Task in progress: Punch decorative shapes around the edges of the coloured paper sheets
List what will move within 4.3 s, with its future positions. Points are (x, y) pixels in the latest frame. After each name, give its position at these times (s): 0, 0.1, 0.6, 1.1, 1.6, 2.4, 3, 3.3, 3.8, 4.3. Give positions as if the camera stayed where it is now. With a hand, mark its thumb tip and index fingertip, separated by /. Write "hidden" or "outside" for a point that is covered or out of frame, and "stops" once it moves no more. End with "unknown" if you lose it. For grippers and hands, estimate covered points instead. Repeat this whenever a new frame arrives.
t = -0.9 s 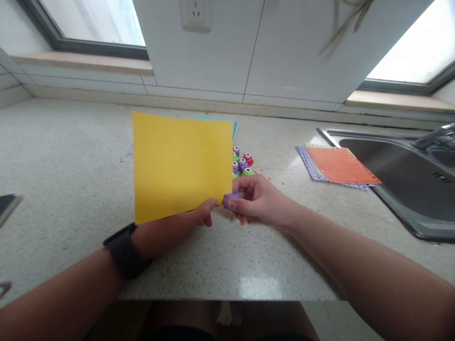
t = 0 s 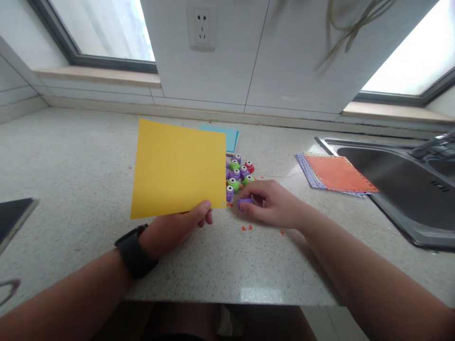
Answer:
yellow paper sheet: (181, 170) (184, 169) (208, 169) (205, 162) (192, 156) (189, 151) (190, 152) (190, 154) (189, 156) (175, 159)
purple craft punch: (245, 205) (245, 209) (242, 216) stops
red craft punch: (249, 167) (249, 167) (249, 167) (249, 167) (249, 167) (250, 166) (257, 169) (258, 170) (265, 162) hidden
left hand: (208, 202)/(207, 223) (208, 204)/(207, 223) (207, 216)/(208, 219) (213, 204)/(210, 221) (208, 194)/(205, 217) (208, 190)/(199, 207) (205, 189)/(204, 200) (206, 190)/(205, 195) (207, 189)/(208, 192) (201, 183)/(203, 191)
right hand: (241, 206)/(240, 206) (242, 214)/(240, 211) (241, 206)/(239, 211) (245, 176)/(245, 191) (255, 173)/(254, 174) (250, 175)/(249, 172) (254, 172)/(254, 167) (257, 170)/(259, 171) (269, 159)/(268, 159) (228, 173)/(227, 172)

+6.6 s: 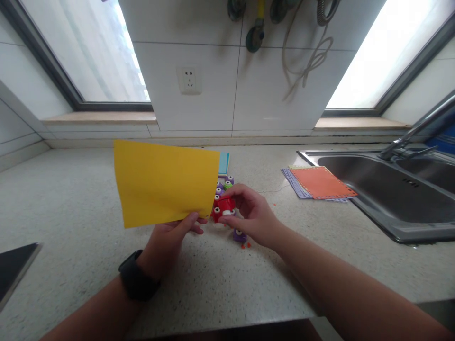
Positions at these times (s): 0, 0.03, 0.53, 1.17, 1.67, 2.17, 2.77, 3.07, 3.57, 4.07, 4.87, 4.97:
yellow paper sheet: (167, 184) (166, 184) (143, 204) (142, 217) (151, 245) (167, 216) (182, 190) (184, 191) stops
red craft punch: (225, 207) (226, 208) (225, 215) (224, 219) (224, 215) (223, 213) (221, 211) (221, 210) (219, 213) (217, 221) stops
right hand: (220, 221)/(224, 199) (219, 223)/(224, 200) (217, 233)/(221, 207) (216, 238)/(221, 212) (216, 233)/(223, 209) (218, 217)/(223, 205) (219, 210)/(220, 213) (219, 211)/(219, 211) (217, 215)/(219, 215) (213, 221)/(220, 227) stops

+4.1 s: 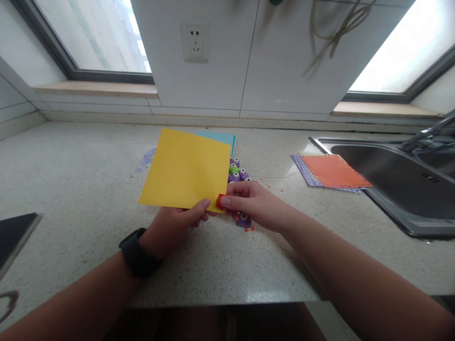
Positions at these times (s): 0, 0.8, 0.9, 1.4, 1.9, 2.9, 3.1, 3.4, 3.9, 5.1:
yellow paper sheet: (188, 171) (188, 170) (188, 169) (187, 170) (187, 169) (184, 169) stops
right hand: (218, 202)/(225, 209) (216, 201)/(226, 210) (216, 201)/(226, 210) (216, 201)/(226, 211) (215, 201)/(226, 210) (216, 198)/(223, 207) (216, 196)/(223, 207) (218, 191)/(223, 202) (219, 191)/(224, 202) (217, 196)/(222, 205)

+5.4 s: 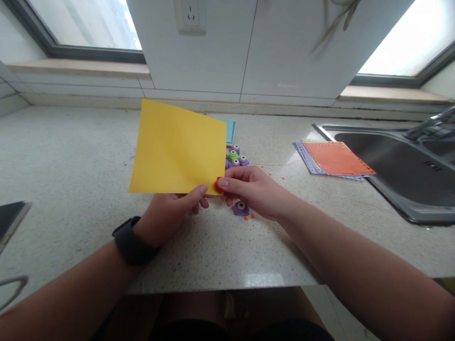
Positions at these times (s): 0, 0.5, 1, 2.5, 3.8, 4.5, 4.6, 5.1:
yellow paper sheet: (180, 151) (179, 149) (179, 151) (176, 163) (179, 171) (179, 170) (179, 172) (175, 171)
left hand: (206, 186)/(203, 203) (207, 186)/(203, 203) (208, 188)/(206, 203) (204, 185)/(204, 201) (208, 187)/(206, 200) (209, 187)/(207, 202) (210, 189)/(208, 199) (211, 191)/(208, 191)
right hand: (215, 182)/(222, 193) (215, 184)/(223, 194) (215, 183)/(225, 193) (221, 175)/(224, 184) (214, 180)/(228, 187) (213, 181)/(227, 184) (212, 183)/(227, 185) (207, 184)/(218, 187)

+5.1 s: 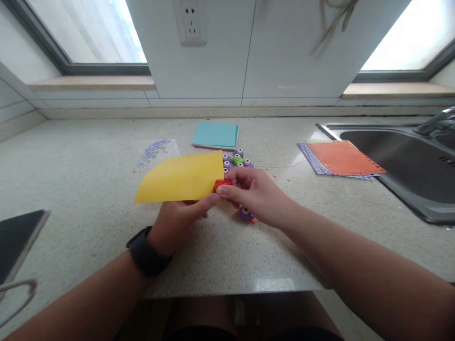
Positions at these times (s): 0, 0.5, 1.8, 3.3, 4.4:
left hand: (217, 196)/(214, 195) (217, 191)/(212, 203) (208, 183)/(208, 198) (206, 184)/(206, 205) (207, 186)/(207, 205)

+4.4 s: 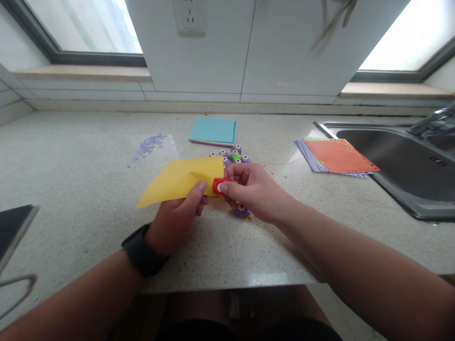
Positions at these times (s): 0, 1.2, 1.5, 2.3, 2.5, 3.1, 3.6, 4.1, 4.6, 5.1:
yellow paper sheet: (184, 178) (177, 177) (181, 175) (188, 176) (191, 179) (214, 155) (210, 152) (206, 165) (191, 158) (183, 156)
red craft punch: (220, 186) (233, 166) (247, 170) (264, 194) stops
left hand: (204, 181)/(204, 201) (201, 181)/(203, 199) (202, 183)/(205, 205) (207, 186)/(202, 206) (207, 194)/(207, 206) (207, 182)/(210, 194) (207, 181)/(207, 196) (218, 203)/(215, 210) (210, 189)/(201, 218) (206, 185)/(200, 216)
right hand: (211, 189)/(227, 189) (233, 162)/(233, 170) (243, 170)/(246, 177) (253, 181)/(258, 187) (240, 155)/(239, 179) (242, 161)/(247, 155) (241, 158)/(243, 153) (241, 162)/(243, 149) (255, 154)/(255, 160) (248, 178)/(239, 176)

